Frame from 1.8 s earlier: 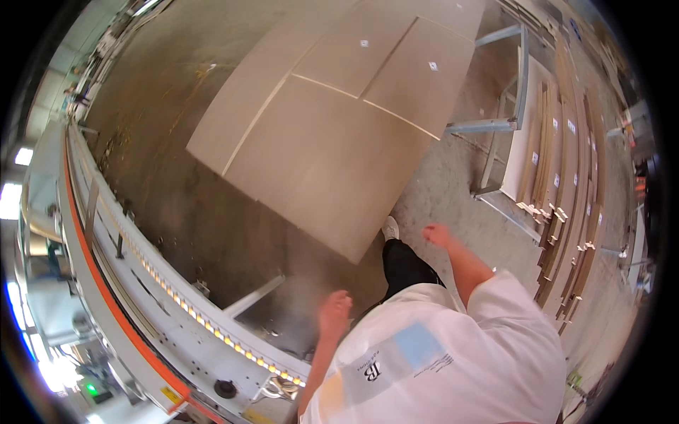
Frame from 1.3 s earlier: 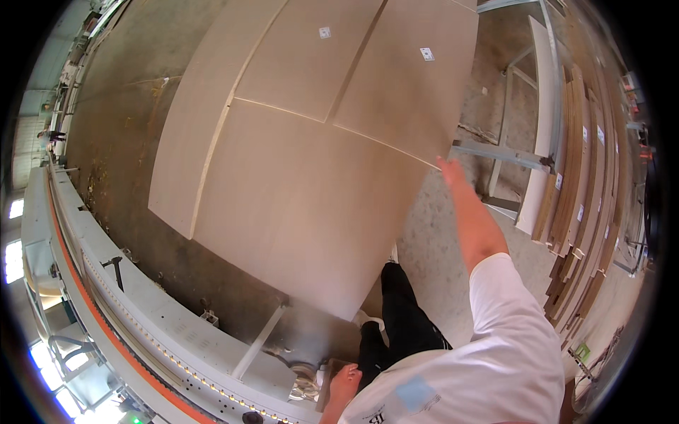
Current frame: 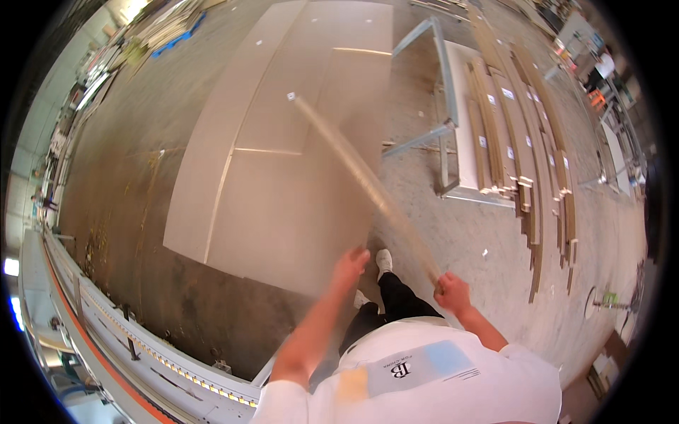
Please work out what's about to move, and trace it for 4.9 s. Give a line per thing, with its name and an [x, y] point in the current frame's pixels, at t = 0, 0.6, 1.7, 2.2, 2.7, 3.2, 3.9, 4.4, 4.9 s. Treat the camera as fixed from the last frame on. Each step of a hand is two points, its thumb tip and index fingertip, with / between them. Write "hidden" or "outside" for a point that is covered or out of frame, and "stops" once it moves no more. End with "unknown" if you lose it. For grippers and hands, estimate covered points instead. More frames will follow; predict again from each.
beige rectangular wood panel: [359, 185] [391, 273] [337, 412] [318, 393] [321, 393] [318, 405] [317, 418] stops
left hand: [366, 256]/[361, 253] [373, 290]/[373, 289] outside/[373, 420] outside outside outside outside outside outside
right hand: [438, 292]/[443, 288] [467, 328]/[477, 306] [365, 335]/[372, 327] [343, 355]/[343, 338] [364, 354]/[367, 338] [354, 367]/[354, 351] [356, 362]/[361, 360] [354, 361]/[357, 361] [352, 367]/[358, 359]

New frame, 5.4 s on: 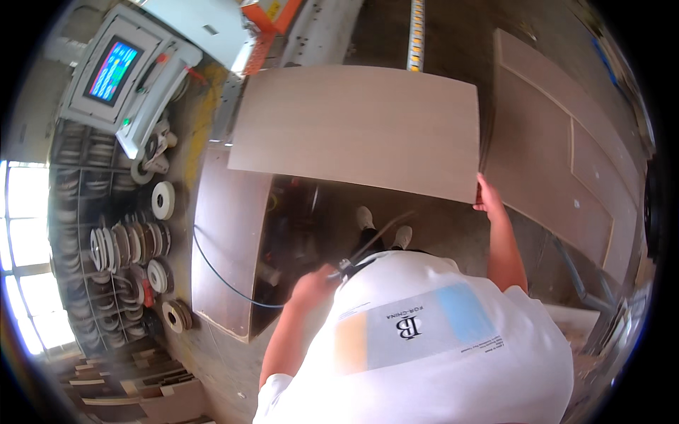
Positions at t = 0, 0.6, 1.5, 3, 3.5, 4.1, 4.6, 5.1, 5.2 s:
beige rectangular wood panel: [361, 127] [355, 130] [339, 126] outside stops
metal air blow gun with long nozzle and hose: [343, 268] [286, 187] [265, 163] [187, 77] [210, 74] hidden hidden hidden hidden
left hand: [333, 280]/[329, 271] [298, 203]/[297, 207] [312, 186]/[306, 176] [195, 94]/[189, 98] [215, 83]/[209, 82] [477, 200]/[479, 197] [487, 193]/[484, 193] [523, 185]/[521, 186] [530, 186]/[527, 187]
right hand: [478, 173]/[471, 188] [476, 172]/[470, 184] [448, 191]/[451, 198] [459, 189]/[461, 195] [446, 260]/[443, 265] [480, 274]/[475, 275] [513, 271]/[507, 272] [543, 275]/[538, 276] [552, 260]/[546, 261]

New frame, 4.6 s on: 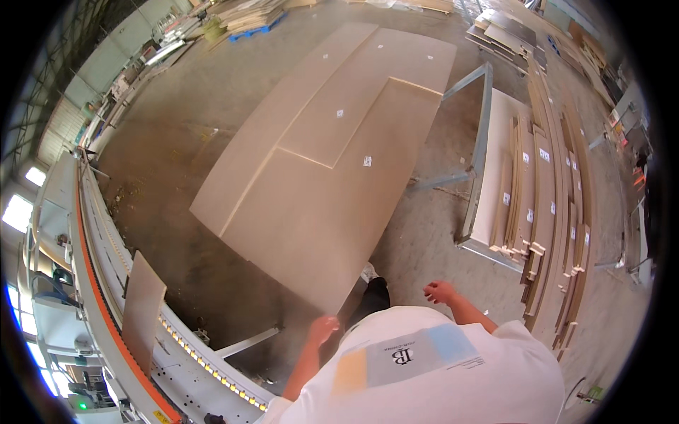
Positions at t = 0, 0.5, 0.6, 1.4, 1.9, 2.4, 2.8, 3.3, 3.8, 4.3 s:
beige rectangular wood panel: [331, 117] [331, 117] [331, 117] [334, 110] [338, 112] [349, 128] [354, 126] [349, 144] [347, 223] [305, 338]
left hand: [335, 321]/[336, 320] [340, 248]/[342, 250] [344, 236]/[345, 237] [326, 165]/[324, 170] [319, 176]/[325, 183] [354, 204]/[363, 208] [378, 212]/[382, 223] [363, 158]/[358, 168] [332, 252]/[330, 252] [339, 376]/[332, 367]
right hand: [425, 289]/[426, 291] [440, 240]/[441, 246] [426, 225]/[426, 231] [341, 157]/[340, 166] [343, 164]/[345, 173] [371, 189]/[374, 196] [386, 185]/[394, 186] [412, 249]/[421, 244] [436, 293]/[447, 264] [424, 267]/[422, 273]

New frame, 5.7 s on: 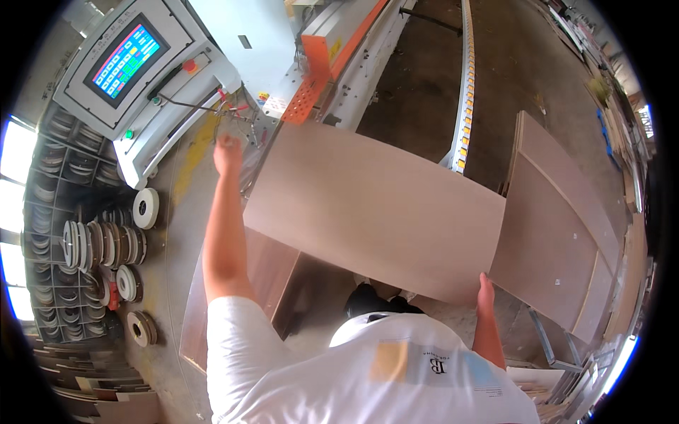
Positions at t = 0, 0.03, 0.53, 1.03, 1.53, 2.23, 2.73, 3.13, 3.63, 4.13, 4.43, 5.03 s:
beige rectangular wood panel: [377, 207] [378, 207] [380, 207] [399, 219] [445, 247] [457, 263] [439, 266] [440, 260] [421, 252] [427, 246] [398, 230] [411, 206]
metal air blow gun with long nozzle and hose: [223, 110] [223, 110] [184, 139] [230, 228] [358, 247] [288, 290] [242, 315] [364, 357] [250, 299] [361, 327] [313, 283] [326, 249]
left hand: [235, 136]/[230, 138] [233, 131]/[228, 132] [194, 136]/[189, 138] [231, 235]/[219, 233] [355, 258]/[350, 257] [329, 331]/[322, 323] [251, 320]/[243, 322] [355, 362]/[345, 351] [254, 295]/[255, 302] [352, 330]/[348, 320] [322, 290]/[321, 290] [342, 257]/[334, 243]
right hand: [485, 273]/[480, 274] [485, 275]/[480, 277] [482, 288]/[476, 294] [480, 278]/[471, 286] [483, 280]/[470, 284] [482, 277]/[470, 284] [481, 277]/[468, 281] [480, 276]/[470, 280] [481, 275]/[471, 279] [482, 278]/[470, 284] [474, 284]/[463, 290] [464, 281]/[466, 282]

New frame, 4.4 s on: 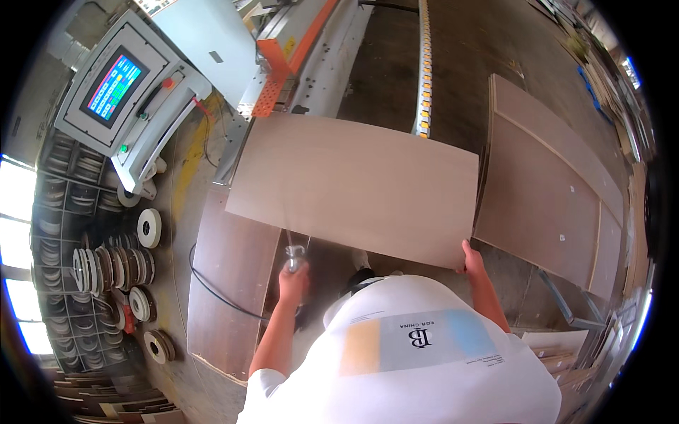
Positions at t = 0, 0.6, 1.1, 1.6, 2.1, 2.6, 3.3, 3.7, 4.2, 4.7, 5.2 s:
beige rectangular wood panel: [358, 185] [352, 171] [368, 124] [513, 9] stops
metal air blow gun with long nozzle and hose: [295, 255] [302, 223] [311, 168] [214, 152] [200, 118] hidden hidden hidden hidden hidden hidden
left hand: [307, 264]/[306, 264] [318, 227]/[311, 217] [325, 172]/[319, 167] [223, 152]/[216, 150] [210, 117]/[205, 119] [364, 152]/[364, 150] [448, 247]/[445, 248] [472, 235]/[469, 237] [541, 241]/[539, 239] [554, 243]/[552, 238] [565, 244]/[566, 234]
right hand: [463, 241]/[455, 250] [450, 237]/[454, 239] [457, 183]/[463, 190] [467, 178]/[466, 185] [441, 309]/[444, 305] [437, 305]/[436, 307] [493, 327]/[486, 327] [527, 312]/[521, 313] [565, 287]/[560, 289] [578, 283]/[576, 283] [588, 285]/[582, 299]

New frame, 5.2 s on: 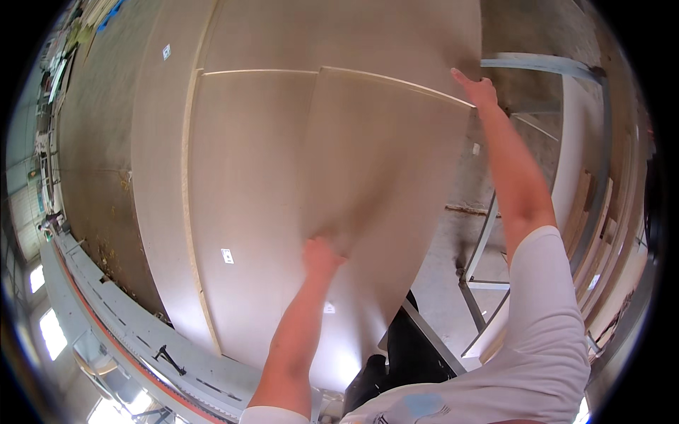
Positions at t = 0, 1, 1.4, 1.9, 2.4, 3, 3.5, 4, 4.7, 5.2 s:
beige rectangular wood panel: [401, 30] [418, 73] [399, 217] [349, 357] [359, 402] outside outside outside outside [321, 409]
left hand: [344, 261]/[321, 246] [348, 250]/[329, 239] [349, 293]/[348, 291] [337, 367]/[339, 362] [372, 372]/[381, 370] [374, 408]/[369, 383] [347, 400]/[345, 395] outside outside outside
right hand: [454, 74]/[484, 83] [444, 188]/[461, 182] [396, 312]/[406, 295] [382, 363]/[382, 354] [392, 401]/[401, 393] outside outside/[429, 419] [433, 393]/[433, 381] outside/[357, 423] [330, 423]/[333, 414]

